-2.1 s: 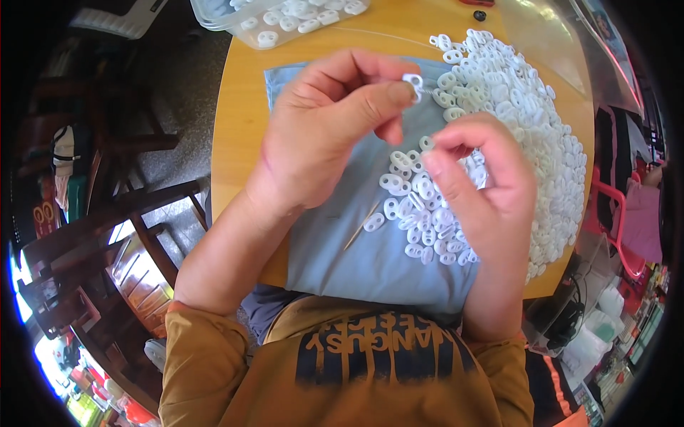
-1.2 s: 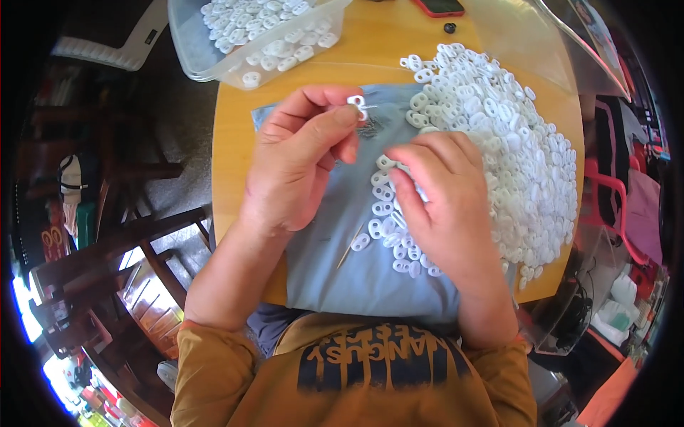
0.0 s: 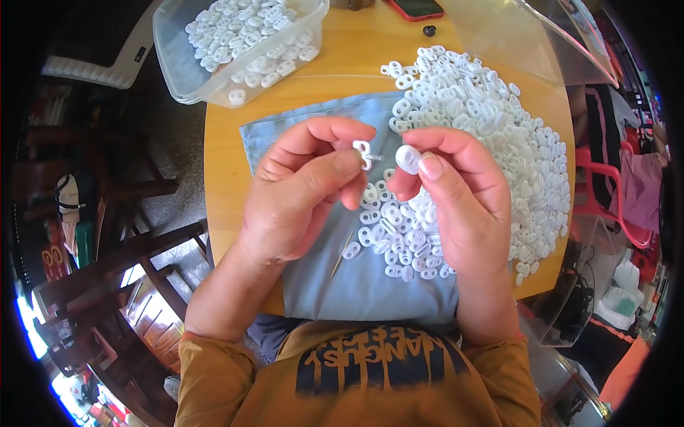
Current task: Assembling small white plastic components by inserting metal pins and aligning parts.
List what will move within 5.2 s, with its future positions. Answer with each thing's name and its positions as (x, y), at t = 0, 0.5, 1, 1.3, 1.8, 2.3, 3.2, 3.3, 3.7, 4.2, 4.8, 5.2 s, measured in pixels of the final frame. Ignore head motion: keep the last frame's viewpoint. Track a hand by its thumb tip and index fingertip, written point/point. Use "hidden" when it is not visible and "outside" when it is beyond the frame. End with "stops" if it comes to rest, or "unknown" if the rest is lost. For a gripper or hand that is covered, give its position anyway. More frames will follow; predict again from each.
white plastic two-hole insert with spring: (363, 155) (375, 166) (378, 168) (382, 171) (377, 174) (377, 178) (383, 177) (387, 177) (391, 180) (401, 194) (402, 207) (406, 212)
white oval plastic housing: (408, 159) (407, 159) (402, 162) (397, 165) (394, 170) (391, 171) (395, 168) (400, 166) (399, 167) (406, 179) (407, 196) (408, 205)
left hand: (349, 159)/(364, 132) (365, 168)/(371, 151) (367, 175)/(369, 156) (371, 178)/(376, 150) (378, 191)/(386, 146) (376, 199)/(381, 151) (380, 196)/(382, 140) (383, 199)/(390, 140) (382, 201)/(386, 137) (382, 210)/(391, 148) (390, 231)/(398, 175) (400, 235)/(404, 193)
right hand: (433, 161)/(407, 139) (431, 168)/(412, 136) (412, 181)/(412, 149) (407, 182)/(408, 155) (412, 183)/(406, 160) (409, 187)/(408, 166) (410, 179)/(409, 161) (416, 174)/(414, 158) (400, 195)/(402, 159) (400, 209)/(415, 156) (402, 222)/(409, 181) (422, 227)/(411, 185)

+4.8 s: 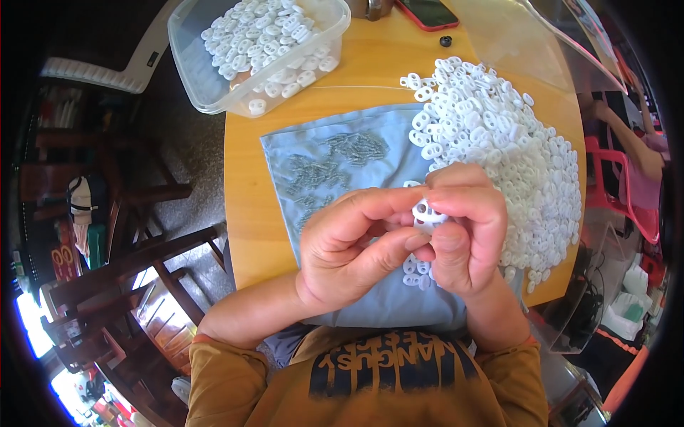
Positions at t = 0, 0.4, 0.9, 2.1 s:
white oval plastic housing: (430, 211) (430, 220) (430, 227) hidden
left hand: (412, 243)/(421, 191) (421, 248)/(426, 208) (426, 254)/(423, 217) (329, 163)/(343, 134)
right hand: (425, 237)/(433, 197) (444, 242)/(434, 202) (453, 251)/(440, 213) (566, 154)/(532, 122)

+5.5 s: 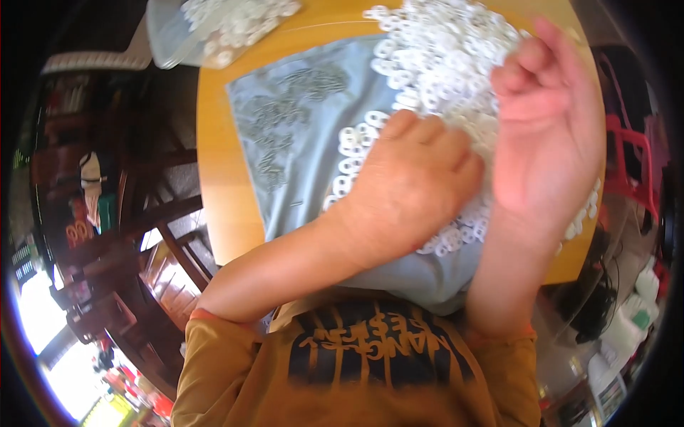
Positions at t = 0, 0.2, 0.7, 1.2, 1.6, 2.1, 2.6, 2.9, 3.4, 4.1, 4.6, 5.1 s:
white plastic two-hole insert: hidden hidden hidden hidden (452, 340) (426, 359) (436, 337) (440, 329) hidden hidden hidden hidden
left hand: (452, 184)/(451, 175) (461, 199)/(458, 186) (460, 189)/(469, 163) (451, 159)/(473, 120) (449, 338)/(457, 342) (414, 358)/(424, 361) (425, 342)/(436, 344) (431, 334)/(437, 337) (435, 326)/(437, 329) (437, 324)/(443, 328) (437, 323)/(445, 327) unknown
right hand: (585, 72)/(534, 20) (567, 59)/(529, 20) (585, 65)/(542, 27) (570, 52)/(534, 26) (490, 38)/(480, 29) (350, 95)/(349, 84) (352, 94)/(343, 79) (352, 92)/(346, 83) (357, 89)/(347, 82) (365, 81)/(357, 71) (362, 91)/(356, 87) (353, 97)/(346, 91)

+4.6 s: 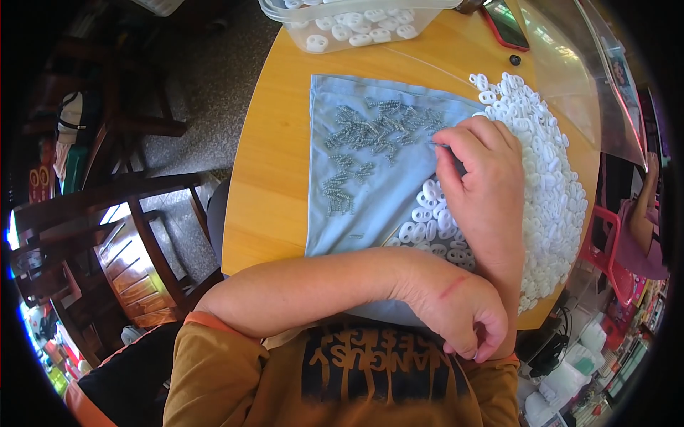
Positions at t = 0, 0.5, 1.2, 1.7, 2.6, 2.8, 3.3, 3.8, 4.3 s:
white plastic two-hole insert: hidden hidden (538, 169) (520, 153) (467, 347) (467, 340) (495, 276) (519, 169) (529, 196)
small metal spring: hidden hidden (539, 163) (527, 155) hidden hidden (619, 191) (562, 178) (552, 208)
right hand: (450, 150)/(451, 147) (438, 152)/(440, 145) (552, 161)/(564, 156) (541, 162)/(553, 148) unknown

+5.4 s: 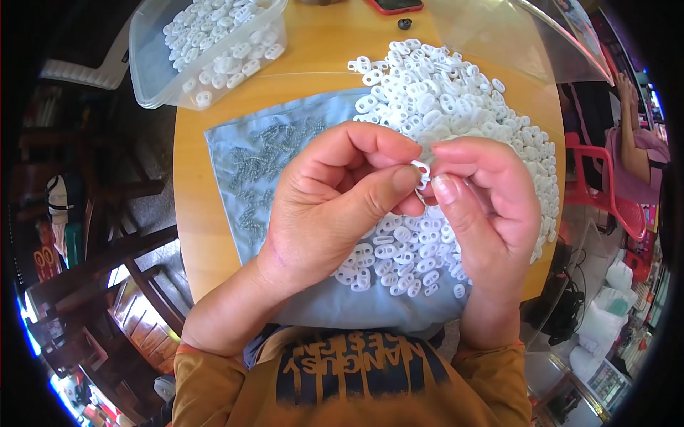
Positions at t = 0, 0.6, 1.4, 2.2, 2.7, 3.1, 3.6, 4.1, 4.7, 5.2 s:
white plastic two-hole insert: (421, 175) (417, 169) (419, 169) (422, 175) (421, 172) (417, 164) (420, 156) (354, 102) (364, 114) (399, 168)
small metal spring: (431, 177) (425, 174) hidden hidden hidden (429, 165) (428, 158) hidden hidden (412, 169)
white oval plastic housing: hidden hidden hidden hidden hidden hidden hidden hidden (411, 189) (457, 167)
left hand: (406, 175)/(407, 147) (406, 172)/(403, 143) (401, 176)/(417, 150) (403, 182)/(423, 166) (400, 182)/(421, 164) (404, 181)/(406, 140) (409, 166)/(415, 146) (336, 102)/(343, 76) (352, 126)/(354, 98) (386, 173)/(391, 149)
right hand: (443, 183)/(440, 153) (438, 174)/(437, 151) (440, 182)/(444, 144) (441, 172)/(464, 132) (438, 170)/(461, 130) (440, 172)/(459, 133) (434, 167)/(442, 132) (417, 216)/(424, 205) (409, 204)/(425, 188) (478, 170)/(460, 145)

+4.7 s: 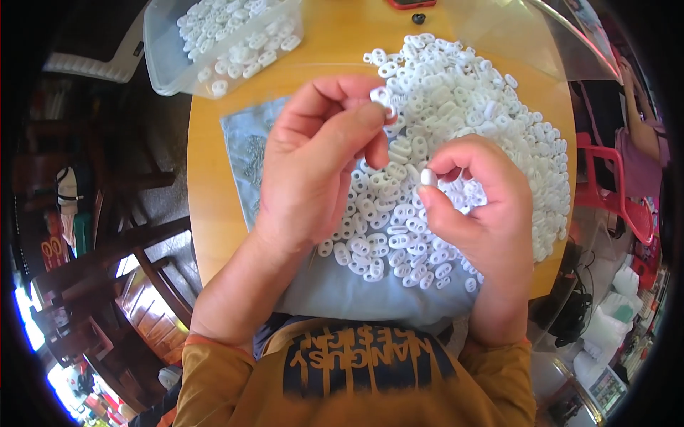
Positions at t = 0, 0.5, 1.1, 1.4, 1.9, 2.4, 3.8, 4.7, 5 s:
white plastic two-hole insert: (383, 101) (417, 155) (419, 161) (420, 159) (417, 155) (423, 157) (446, 164) (438, 172) (437, 172)
white oval plastic housing: (427, 178) (474, 155) (455, 156) (460, 153) (457, 151) (450, 152) (453, 148) (444, 157) (446, 157)
left hand: (371, 112)/(373, 86) (404, 160)/(409, 136) (410, 165)/(412, 143) (412, 164)/(410, 141) (410, 154)/(407, 140) (415, 164)/(411, 142) (429, 191)/(432, 120) (421, 193)/(425, 133) (420, 195)/(425, 131)
right hand: (425, 193)/(441, 177) (494, 158)/(476, 135) (468, 176)/(452, 135) (465, 174)/(453, 133) (464, 173)/(454, 130) (451, 168)/(444, 125) (456, 179)/(456, 126) (446, 191)/(445, 135) (446, 190)/(451, 133)

